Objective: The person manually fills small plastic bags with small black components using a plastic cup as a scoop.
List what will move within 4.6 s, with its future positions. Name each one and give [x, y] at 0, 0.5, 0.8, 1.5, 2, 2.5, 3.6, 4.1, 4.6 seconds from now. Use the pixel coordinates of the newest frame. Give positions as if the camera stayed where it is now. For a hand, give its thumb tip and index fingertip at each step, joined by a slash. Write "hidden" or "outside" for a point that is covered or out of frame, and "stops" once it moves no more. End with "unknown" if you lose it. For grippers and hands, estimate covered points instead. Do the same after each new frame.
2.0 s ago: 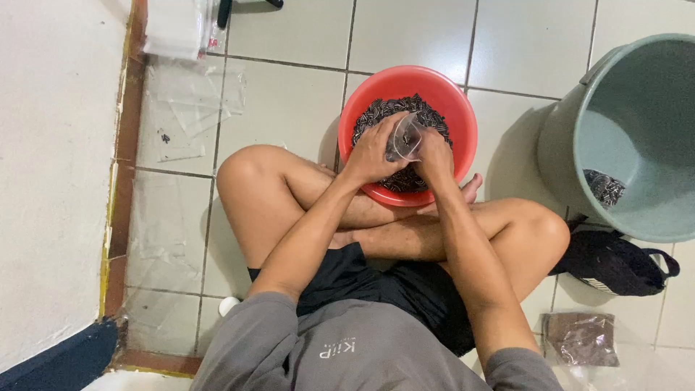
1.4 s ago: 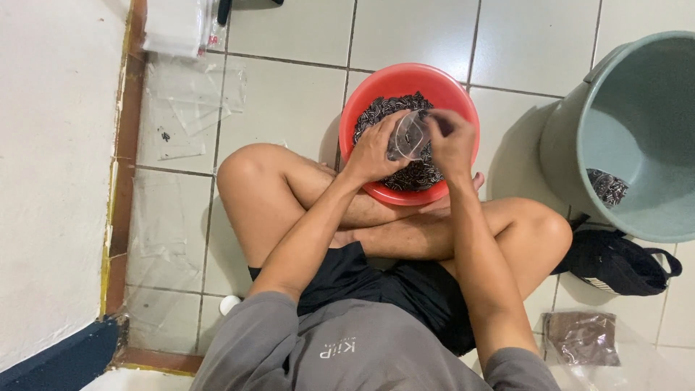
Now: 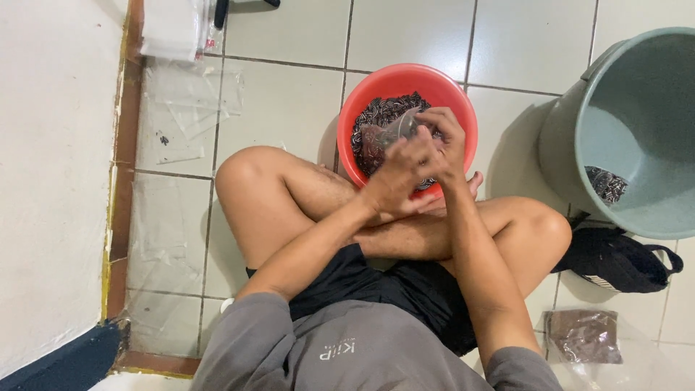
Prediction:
left hand: [435, 198]/[448, 165] [441, 189]/[456, 187] [439, 189]/[456, 185] [433, 203]/[453, 180] stops
right hand: [419, 127]/[415, 117] [415, 127]/[409, 118] [416, 127]/[412, 118] [423, 121]/[424, 108] [422, 123]/[426, 110] stops

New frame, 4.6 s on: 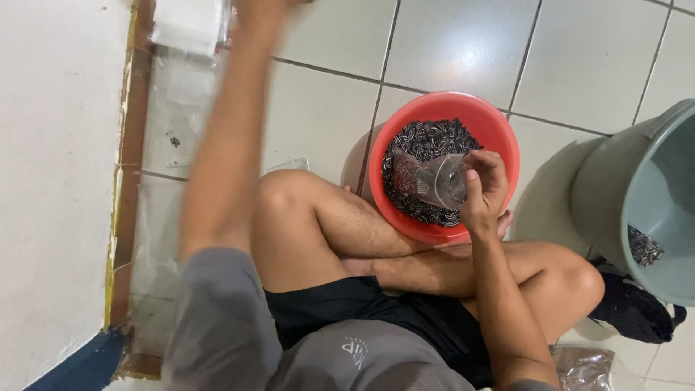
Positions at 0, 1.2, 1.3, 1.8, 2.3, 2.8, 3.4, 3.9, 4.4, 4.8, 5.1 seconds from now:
small clear plastic zip bag: [433, 180] [441, 181] [441, 181] [446, 182] [444, 177] [418, 175] [404, 191] [406, 194] [418, 200] stops
right hand: [470, 171]/[471, 154] [432, 194]/[429, 155] [433, 193]/[429, 160] [429, 189]/[428, 166] [429, 183]/[427, 169] [427, 167]/[430, 172] [415, 192]/[417, 194] [413, 206]/[414, 205] [445, 199]/[440, 188] [452, 190]/[453, 172] [419, 198]/[418, 180]

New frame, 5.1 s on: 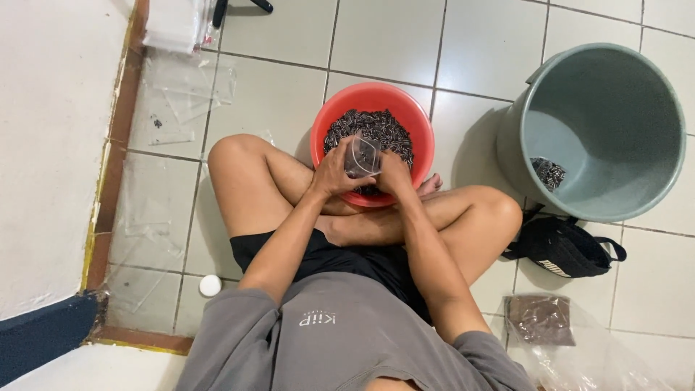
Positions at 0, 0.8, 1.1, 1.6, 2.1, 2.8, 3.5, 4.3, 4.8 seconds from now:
right hand: [377, 176]/[374, 163] [377, 158]/[376, 142] [375, 176]/[373, 169] [377, 177]/[375, 171] [377, 152]/[374, 143] [382, 140]/[378, 128] [376, 183]/[375, 179] [380, 146]/[378, 136] [391, 149]/[389, 132]

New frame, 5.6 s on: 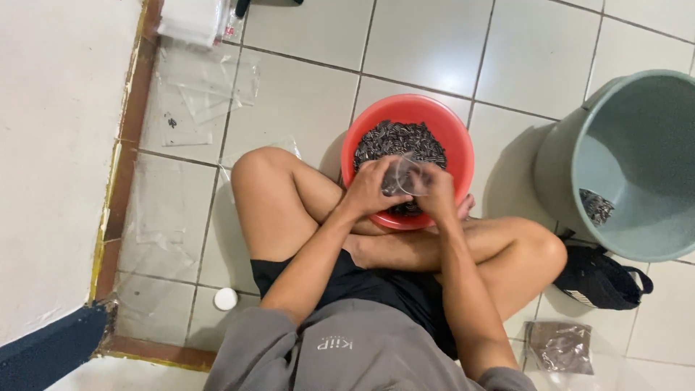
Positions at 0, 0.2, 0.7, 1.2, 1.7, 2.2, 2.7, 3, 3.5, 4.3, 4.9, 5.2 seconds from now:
small clear plastic zip bag: [402, 178] [409, 175] [409, 174] [411, 178] [407, 184] [407, 195] [408, 197] [411, 196] [408, 192] stops
left hand: [413, 203]/[401, 160] [412, 199]/[403, 157] [412, 198]/[408, 157] [416, 201]/[411, 161] [415, 208]/[408, 169] [417, 218]/[407, 178] [425, 219]/[410, 178] [422, 220]/[410, 180] [414, 217]/[405, 176] [422, 216]/[410, 175] [418, 216]/[406, 175] [415, 216]/[404, 176]
right hand: [412, 177]/[410, 171] [432, 163]/[429, 155] [423, 172]/[432, 147] [411, 190]/[409, 178] [411, 188]/[421, 171] [419, 181]/[415, 173] [436, 194]/[430, 192] [431, 178]/[444, 157] [411, 188]/[407, 175] [438, 178]/[441, 171] [420, 176]/[432, 152] [394, 188]/[398, 168]

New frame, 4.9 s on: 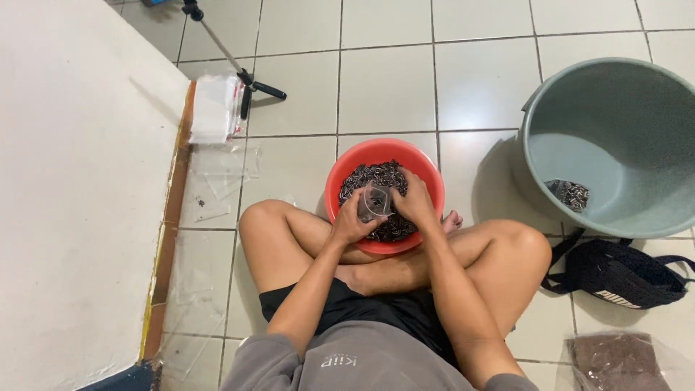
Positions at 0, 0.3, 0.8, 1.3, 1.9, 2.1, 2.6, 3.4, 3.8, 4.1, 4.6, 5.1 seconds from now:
right hand: [392, 193]/[400, 171] [389, 216]/[391, 199] [394, 207]/[395, 202] [386, 180]/[388, 179] [397, 213]/[403, 191] [396, 222]/[395, 208] [392, 198]/[386, 194] [398, 196]/[415, 172] [395, 222]/[398, 205] [398, 223]/[393, 214] [396, 190]/[392, 184] [407, 187]/[402, 176]

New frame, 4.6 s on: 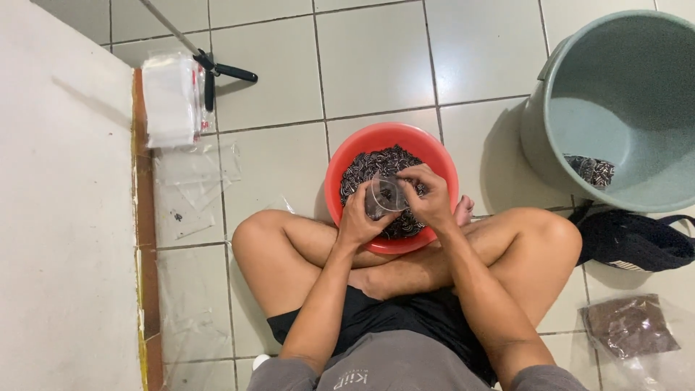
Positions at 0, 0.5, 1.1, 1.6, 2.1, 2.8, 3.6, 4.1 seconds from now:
left hand: [403, 217]/[378, 182] [402, 217]/[379, 183] [407, 214]/[391, 189] [412, 225]/[388, 184] [404, 219]/[380, 196] [420, 217]/[388, 183] [412, 211]/[383, 182] [408, 212]/[381, 180]
right hand: [401, 182]/[397, 175] [413, 176]/[406, 163] [399, 206]/[397, 185] [415, 200]/[414, 195] [405, 197]/[396, 189] [413, 186]/[410, 181] [398, 202]/[397, 190] [405, 196]/[396, 191]

